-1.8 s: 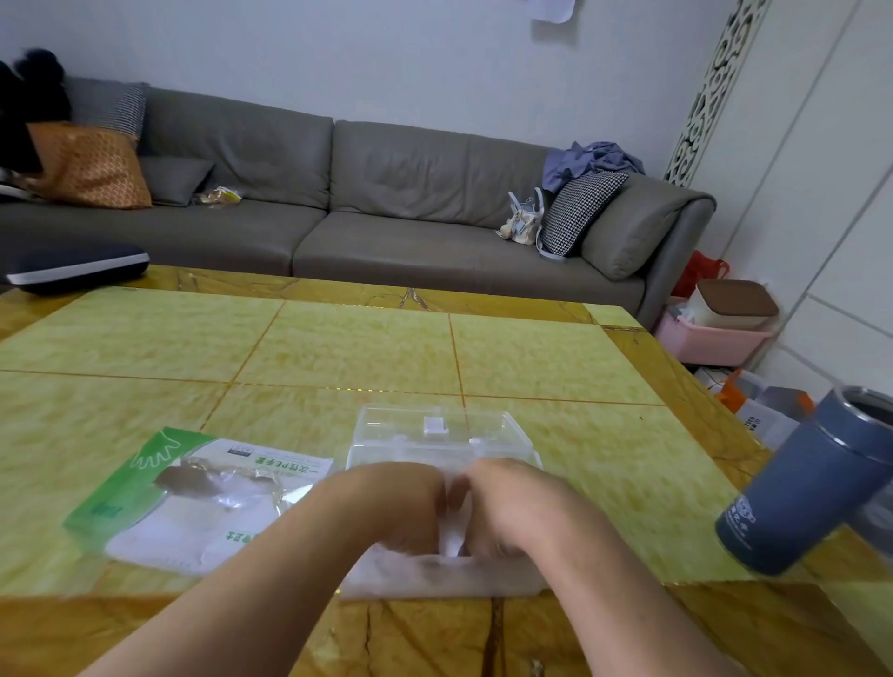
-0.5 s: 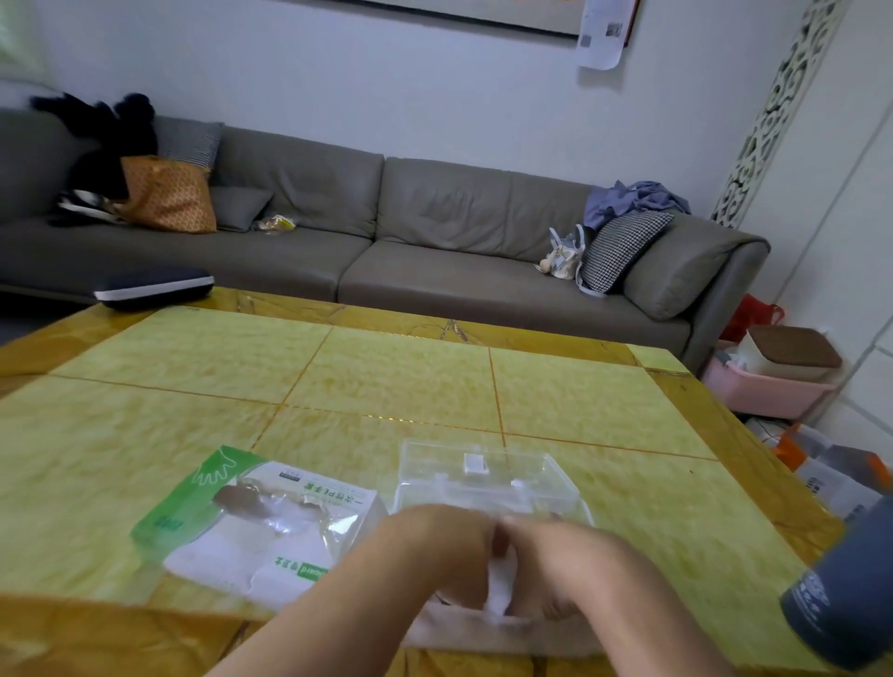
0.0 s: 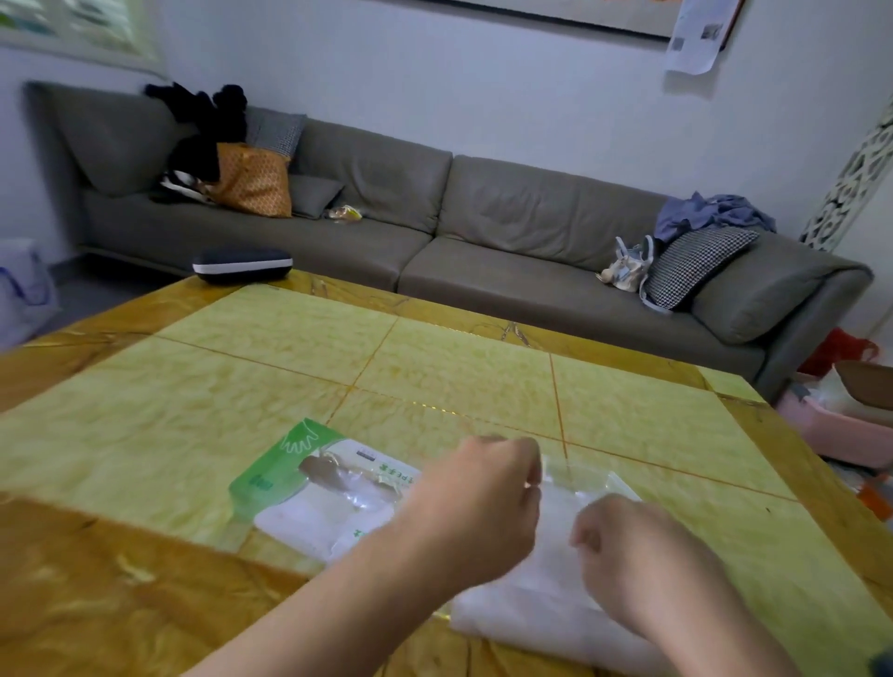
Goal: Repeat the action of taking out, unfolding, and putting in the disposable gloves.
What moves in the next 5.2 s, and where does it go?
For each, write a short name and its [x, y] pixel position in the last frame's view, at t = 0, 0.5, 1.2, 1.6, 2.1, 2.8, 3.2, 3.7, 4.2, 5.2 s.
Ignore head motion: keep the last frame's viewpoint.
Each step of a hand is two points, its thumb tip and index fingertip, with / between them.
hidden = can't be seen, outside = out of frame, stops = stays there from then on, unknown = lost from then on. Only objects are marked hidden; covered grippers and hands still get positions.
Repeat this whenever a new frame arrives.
clear disposable plastic glove: hidden hidden [371, 489] [399, 418] [456, 435] [507, 449] [538, 485] [538, 498] [525, 503] [562, 541]
left hand: [529, 475]/[532, 478] [336, 505]/[351, 523] [377, 447]/[397, 438] [355, 357]/[363, 336] [388, 393]/[402, 362] [283, 288]/[297, 299] [542, 446]/[532, 435] [531, 415]/[520, 434] [525, 408]/[517, 415] [510, 521]/[536, 538]
right hand: [593, 542]/[570, 535] [405, 567]/[367, 533] [404, 567]/[366, 522] [409, 558]/[374, 526] [467, 457]/[511, 405] [569, 431]/[567, 442] [566, 453]/[559, 447] [580, 468]/[577, 466] [577, 484]/[573, 484] [616, 498]/[615, 523]

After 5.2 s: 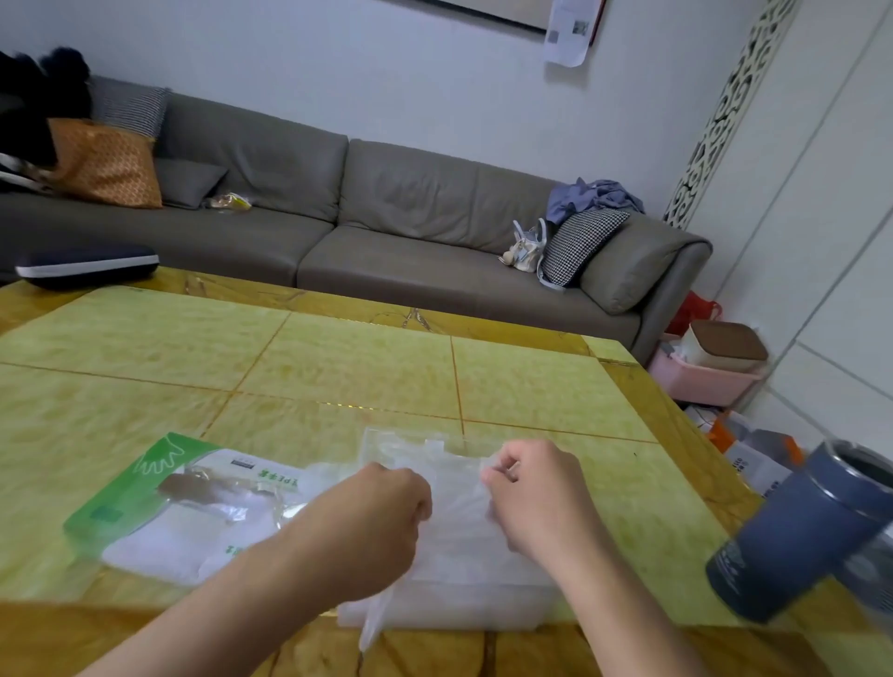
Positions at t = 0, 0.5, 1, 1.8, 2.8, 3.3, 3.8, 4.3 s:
clear disposable plastic glove: [449, 516] [472, 529] [453, 534] [449, 561] hidden hidden hidden hidden
clear disposable plastic glove: hidden hidden hidden hidden hidden hidden [246, 506] [255, 411]
left hand: [396, 507]/[425, 518] [452, 575]/[433, 524] [450, 575]/[430, 548] [420, 564]/[442, 548] [416, 511]/[449, 514] [253, 497]/[221, 512] [246, 458]/[251, 469] [245, 353]/[268, 361]
right hand: [497, 467]/[498, 490] [518, 475]/[532, 493] [471, 545]/[477, 555] [453, 586]/[458, 566] [481, 525]/[465, 531] [347, 552]/[304, 530] [290, 633]/[264, 603] [260, 588]/[234, 567]

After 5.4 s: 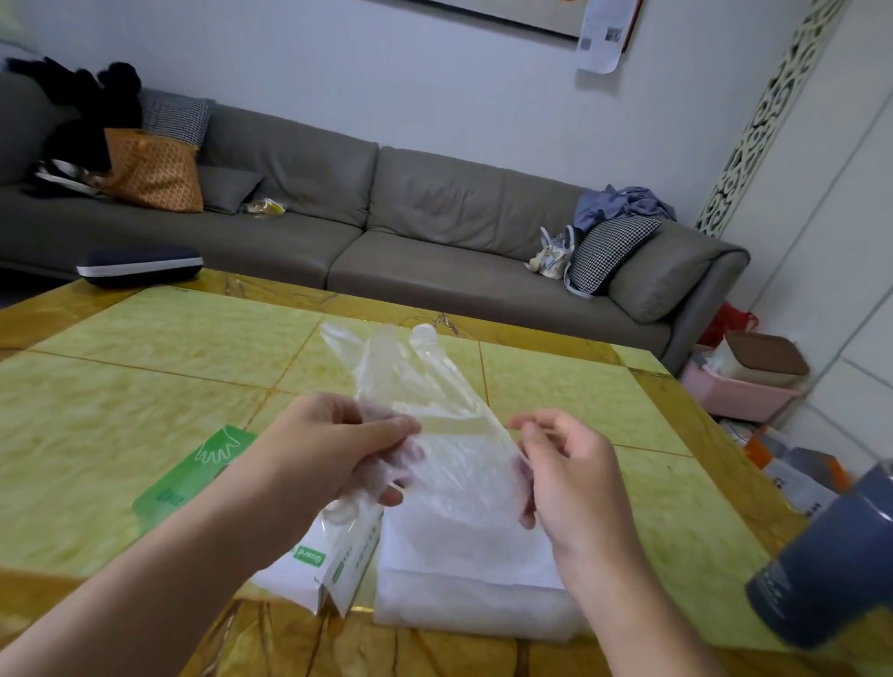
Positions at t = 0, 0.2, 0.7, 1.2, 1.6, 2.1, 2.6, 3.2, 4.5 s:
clear disposable plastic glove: [433, 426] [428, 435] [491, 500] [515, 537] [517, 544] [493, 553] [484, 558] [484, 559] hidden
left hand: [413, 428]/[414, 447] [406, 420]/[413, 438] [488, 463]/[504, 474] [477, 542]/[496, 521] [471, 580]/[489, 535] [478, 583]/[485, 537] [471, 585]/[485, 537] [465, 585]/[477, 513] [276, 489]/[248, 506]
right hand: [530, 436]/[509, 420] [507, 487]/[446, 390] [517, 492]/[514, 500] [554, 501]/[564, 516] [570, 499]/[583, 489] [524, 546]/[527, 552] [495, 596]/[516, 557] [499, 590]/[506, 571] [349, 606]/[313, 572]

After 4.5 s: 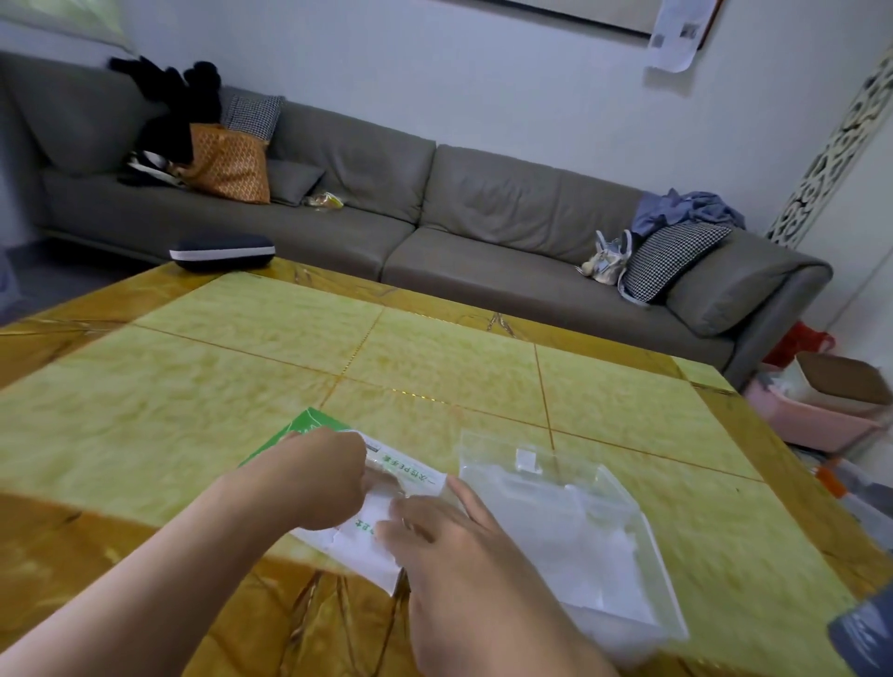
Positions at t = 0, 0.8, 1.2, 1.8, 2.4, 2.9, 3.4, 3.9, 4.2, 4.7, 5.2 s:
clear disposable plastic glove: hidden [362, 488] [404, 417] [472, 398] [512, 430] [521, 411] [530, 423] [554, 456] [584, 561] [591, 550] [588, 550]
left hand: [355, 471]/[334, 485] [372, 444]/[369, 461] [404, 364]/[402, 386] [437, 352]/[459, 377] [491, 429]/[493, 427] [489, 400]/[453, 402] [477, 412]/[469, 369] [538, 429]/[510, 394] [618, 460]/[633, 469] [565, 545]/[568, 537] [560, 540]/[541, 540]
right hand: [430, 590]/[391, 554] [431, 590]/[384, 549] [425, 582]/[376, 528] [442, 461]/[481, 427] [539, 436]/[525, 431] [556, 437]/[554, 416] [600, 418]/[558, 420] [605, 462]/[600, 448] [633, 536]/[610, 538] [643, 520]/[634, 532] [659, 550]/[658, 547]

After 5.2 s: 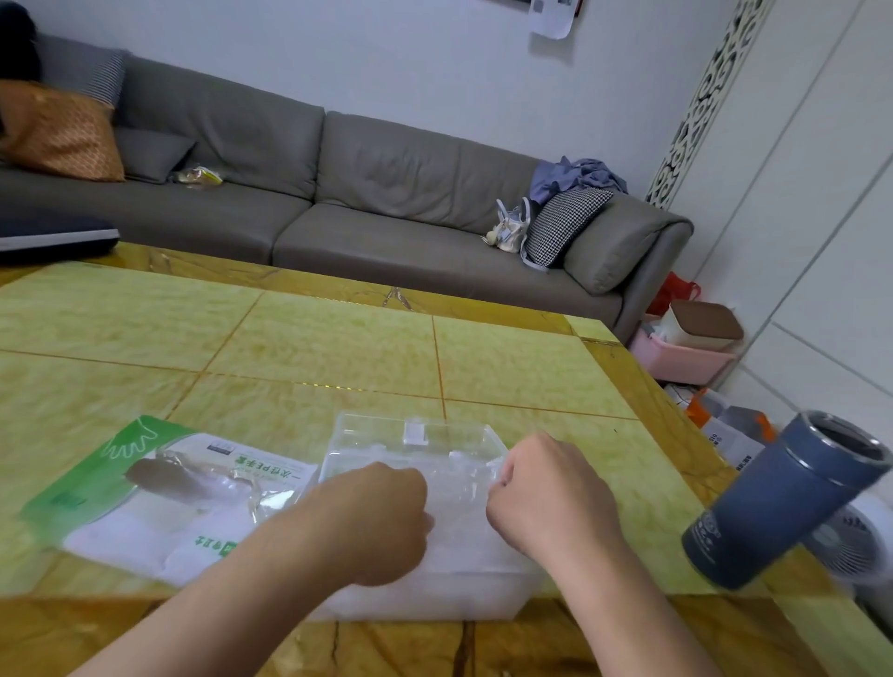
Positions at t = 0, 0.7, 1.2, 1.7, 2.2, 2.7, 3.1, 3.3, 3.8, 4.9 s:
clear disposable plastic glove: [458, 516] [426, 537] [431, 534] [433, 548] [432, 543] [433, 553] hidden hidden hidden hidden
left hand: [429, 512]/[415, 515] [401, 542]/[423, 527] [416, 540]/[415, 536] [406, 535]/[423, 511] [403, 524]/[410, 531] [406, 569]/[388, 521] [394, 506]/[427, 507] [318, 422]/[324, 440] [179, 489]/[155, 517] [208, 442]/[225, 423]
right hand: [526, 503]/[521, 501] [423, 536]/[425, 546] [413, 555]/[415, 542] [450, 539]/[440, 538] [456, 528]/[442, 533] [430, 568]/[434, 531] [458, 513]/[450, 523] [452, 463]/[434, 479] [236, 561]/[210, 539] [246, 566]/[206, 539]

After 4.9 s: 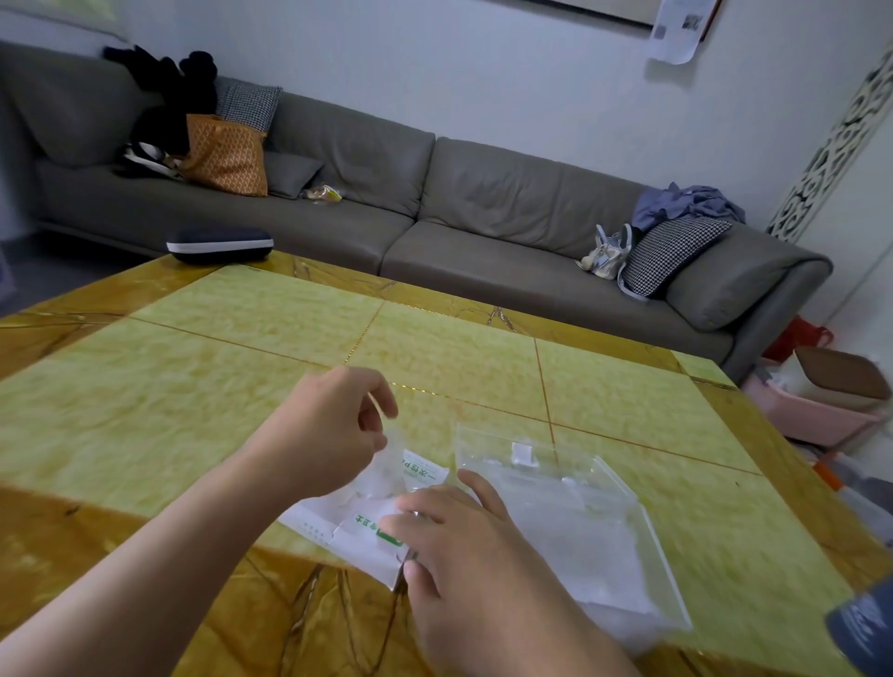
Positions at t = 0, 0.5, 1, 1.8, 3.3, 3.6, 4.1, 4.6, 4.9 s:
clear disposable plastic glove: [377, 472] [388, 383] [434, 384] [513, 432] [607, 369] [531, 493] [568, 541] [565, 555] [562, 553]
left hand: [375, 434]/[392, 420] [371, 336]/[376, 345] [387, 366]/[417, 374] [518, 448]/[511, 449] [485, 425]/[517, 384] [432, 402]/[462, 363] [537, 530]/[564, 548] [515, 560]/[538, 534] [562, 581]/[526, 556]
right hand: [410, 550]/[373, 519] [408, 556]/[368, 510] [507, 476]/[491, 459] [562, 436]/[569, 474] [637, 410]/[629, 395] [638, 521]/[568, 511] [633, 544]/[579, 548] [646, 573]/[609, 585] [617, 536]/[595, 553]

